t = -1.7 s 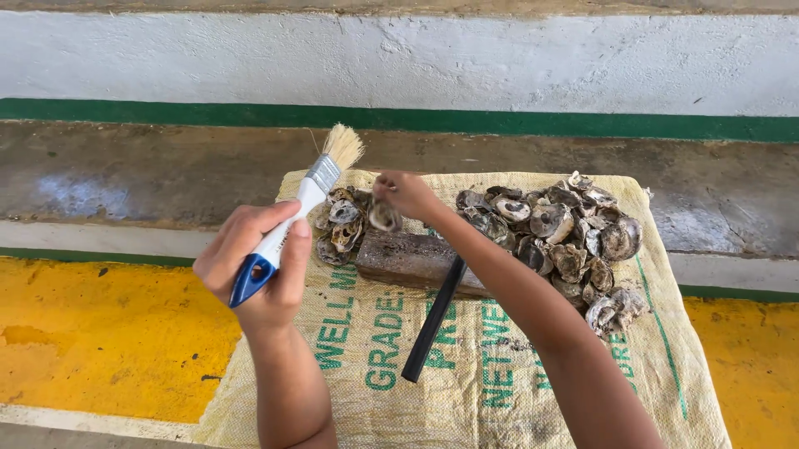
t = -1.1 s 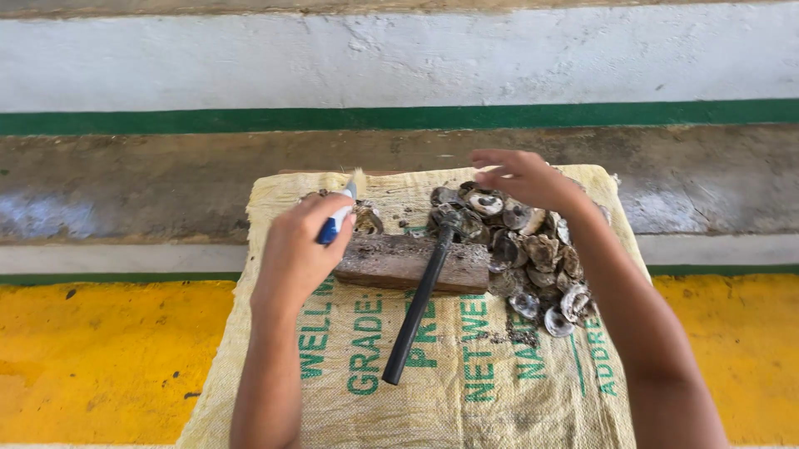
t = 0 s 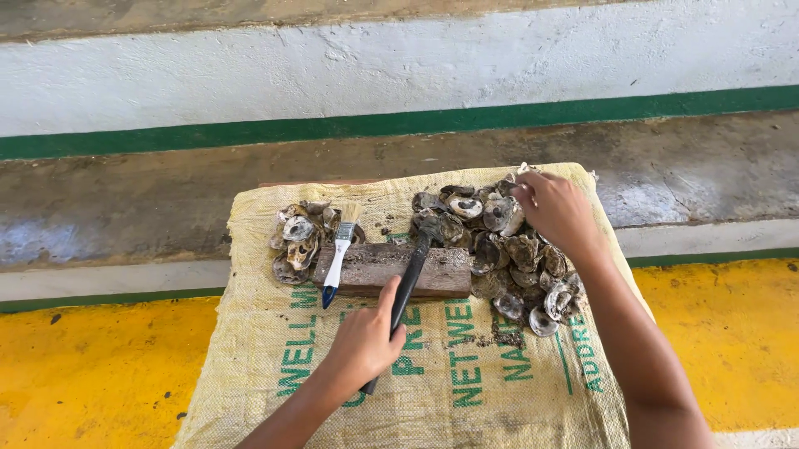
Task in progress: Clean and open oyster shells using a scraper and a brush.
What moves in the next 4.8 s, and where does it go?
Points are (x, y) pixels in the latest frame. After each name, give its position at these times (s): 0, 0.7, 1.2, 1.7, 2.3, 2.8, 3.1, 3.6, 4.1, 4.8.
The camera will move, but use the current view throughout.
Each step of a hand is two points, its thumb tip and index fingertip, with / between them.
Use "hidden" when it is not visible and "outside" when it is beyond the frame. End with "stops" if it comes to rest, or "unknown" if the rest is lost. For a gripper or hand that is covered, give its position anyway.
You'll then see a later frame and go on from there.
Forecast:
black-handled hammer-like scraper: (404, 292) (382, 275) (384, 270) (390, 247) (396, 283) stops
clump of oyster shells: (503, 215) (510, 218) (489, 242) (487, 251) (491, 259) (492, 250) (494, 248) (499, 249) (515, 244) (508, 236)
left hand: (404, 326)/(391, 278) (388, 311)/(374, 269) (382, 305)/(372, 265) (437, 286)/(422, 252) (490, 237)/(490, 239) (493, 220)/(494, 227) (501, 218)/(499, 224) (502, 224)/(499, 228) (499, 241)/(492, 241) (507, 227)/(509, 204)
right hand: (513, 191)/(515, 182) (528, 202)/(522, 193) (482, 262)/(481, 210) (492, 270)/(487, 228) (496, 275)/(483, 244) (491, 270)/(483, 231) (493, 268)/(494, 240) (490, 263)/(492, 236) (487, 265)/(485, 236) (522, 229)/(515, 207)

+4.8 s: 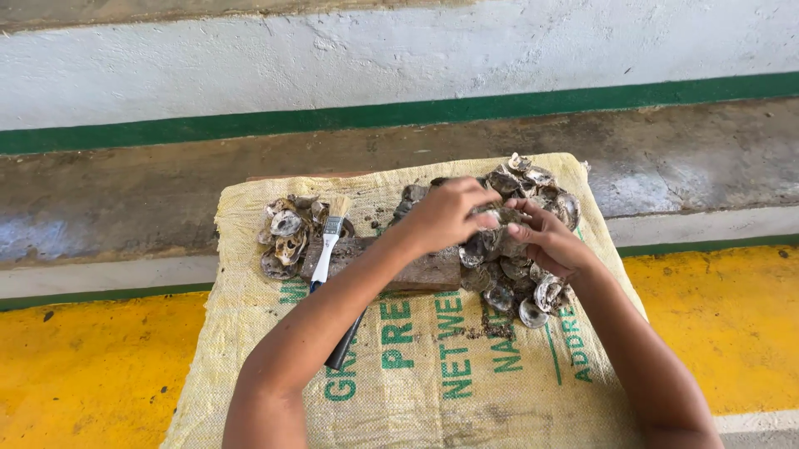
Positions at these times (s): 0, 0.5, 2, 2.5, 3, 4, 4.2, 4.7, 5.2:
black-handled hammer-like scraper: (356, 322) (356, 322) (356, 322) (377, 269) (342, 273) (364, 316) (363, 316) (365, 316) (359, 319)
clump of oyster shells: (494, 233) (495, 238) (496, 234) (497, 218) (448, 251) (450, 247) (462, 243) (467, 243) (470, 235)
left hand: (496, 224)/(498, 201) (480, 276)/(499, 224) (457, 215)/(445, 198) (389, 295)/(368, 253) (356, 293)/(353, 285) (374, 333)/(368, 310) (374, 333)/(368, 309) (375, 334)/(369, 310) (371, 332)/(361, 304)
right hand: (513, 225)/(507, 203) (505, 222)/(488, 212) (513, 249)/(492, 220) (516, 223)/(504, 207) (461, 267)/(447, 231) (454, 277)/(456, 229) (481, 263)/(465, 217) (473, 265)/(466, 220) (491, 213)/(477, 213)

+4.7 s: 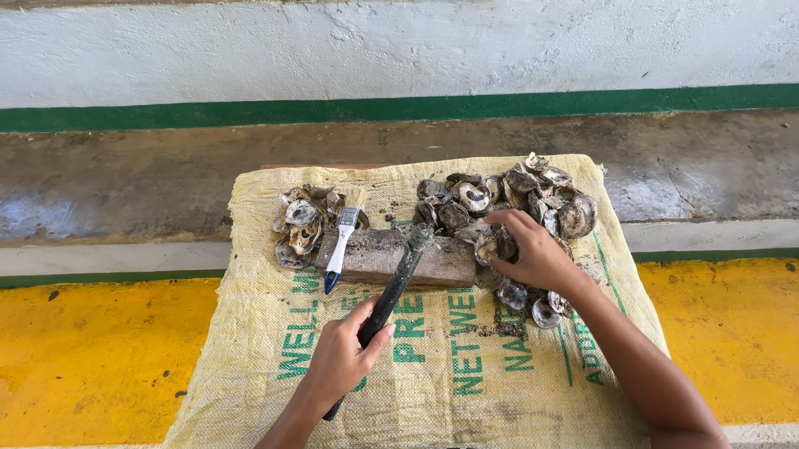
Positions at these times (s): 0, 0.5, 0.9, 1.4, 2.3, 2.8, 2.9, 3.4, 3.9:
black-handled hammer-like scraper: (382, 309) (377, 312) (373, 315) (387, 317) (377, 248) (431, 130) (441, 124) (435, 106) (415, 96)
clump of oyster shells: (484, 241) (486, 234) (471, 249) (474, 241) (472, 242) (464, 241) (458, 245) (480, 325) (480, 325)
left hand: (392, 328)/(385, 303) (390, 324)/(379, 297) (372, 362)/(343, 315) (395, 336)/(383, 297) (389, 255)/(373, 232) (437, 138)/(426, 127) (447, 134)/(432, 121) (443, 111)/(430, 107) (420, 117)/(404, 111)
right hand: (490, 264)/(484, 218) (510, 212)/(493, 212) (484, 212)/(470, 215) (480, 222)/(482, 214) (488, 231)/(469, 210) (463, 221)/(447, 211) (460, 223)/(448, 211) (279, 385)/(246, 388) (364, 159)/(343, 148)

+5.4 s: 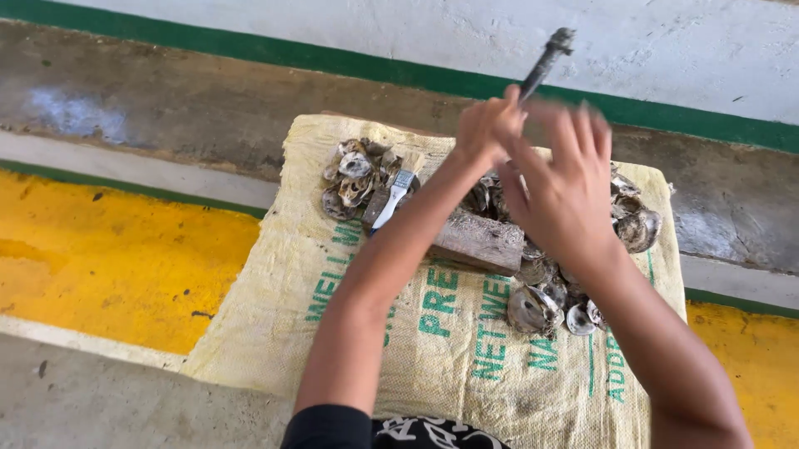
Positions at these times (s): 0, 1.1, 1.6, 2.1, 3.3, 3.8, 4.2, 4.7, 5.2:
black-handled hammer-like scraper: (519, 97) (444, 224) (429, 241) (430, 254) (436, 259) (436, 258) (426, 264) (428, 268) (409, 276)
clump of oyster shells: (534, 309) (515, 206) (506, 197) (505, 202) (532, 217) (517, 214) (520, 218) (510, 211) (487, 215)
left hand: (525, 112)/(508, 107) (452, 239)/(450, 214) (433, 260)/(430, 241) (434, 271)/(432, 246) (441, 280)/(440, 247) (436, 279)/(434, 248) (431, 283)/(432, 254) (430, 285)/(427, 257) (415, 292)/(412, 265)
right hand: (509, 158)/(500, 132) (501, 235)/(518, 200) (500, 231)/(511, 201) (515, 232)/(531, 226) (552, 226)/(520, 191) (524, 245)/(527, 192) (504, 247)/(516, 193) (505, 243)/(509, 187) (486, 246)/(486, 201)

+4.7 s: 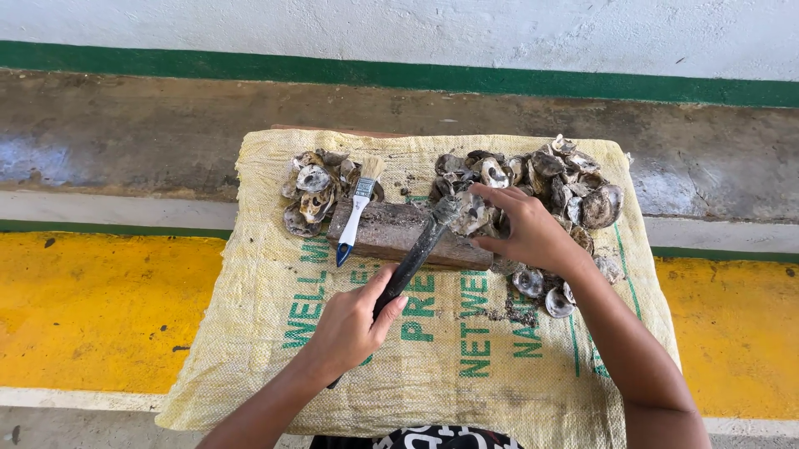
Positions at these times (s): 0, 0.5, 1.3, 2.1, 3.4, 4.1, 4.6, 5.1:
black-handled hammer-like scraper: (399, 281) (382, 291) (375, 286) (381, 294) (429, 292) (429, 296) (432, 295) (424, 293)
clump of oyster shells: (472, 213) (452, 218) (450, 220) (452, 221) (496, 234) stops
left hand: (404, 299)/(397, 269) (390, 307)/(384, 279) (386, 301)/(385, 276) (396, 312)/(386, 271) (425, 322)/(423, 276) (423, 326)/(423, 281) (427, 326)/(425, 277) (420, 318)/(422, 273)
right hand: (475, 242)/(470, 185) (456, 248)/(450, 201) (455, 248)/(451, 205) (460, 247)/(455, 207) (498, 263)/(508, 240) stops

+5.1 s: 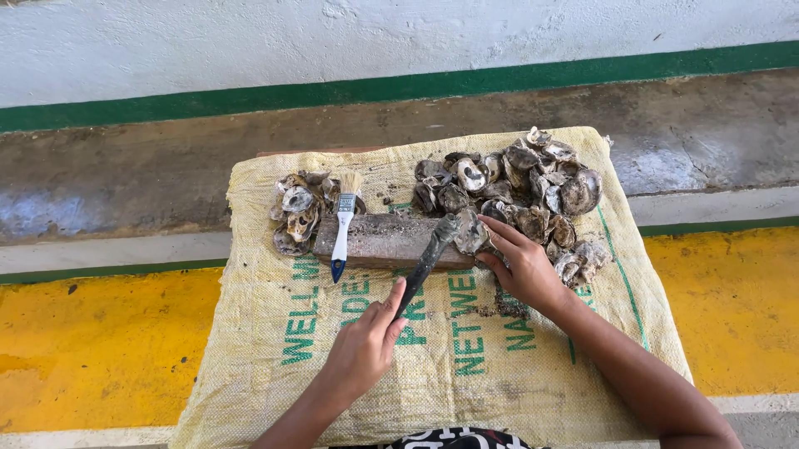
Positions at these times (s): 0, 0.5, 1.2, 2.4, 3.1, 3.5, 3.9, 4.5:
black-handled hammer-like scraper: (406, 297) (385, 285) (384, 285) (386, 286) (399, 295) (400, 295) (396, 291) (408, 302)
clump of oyster shells: (471, 232) (469, 232) (468, 232) (466, 236) (469, 238) (469, 239) (492, 228) (480, 240)
left hand: (405, 322)/(401, 278) (392, 312)/(375, 271) (392, 315)/(376, 275) (390, 319)/(375, 272) (400, 330)/(393, 280) (398, 330)/(393, 281) (399, 327)/(385, 280) (409, 334)/(398, 291)
right hand: (480, 257)/(483, 237) (480, 256)/(478, 230) (479, 255)/(475, 225) (482, 257)/(477, 226) (483, 258)/(476, 226) (484, 257)/(481, 226) (518, 215)/(499, 221) (494, 252)/(483, 234)

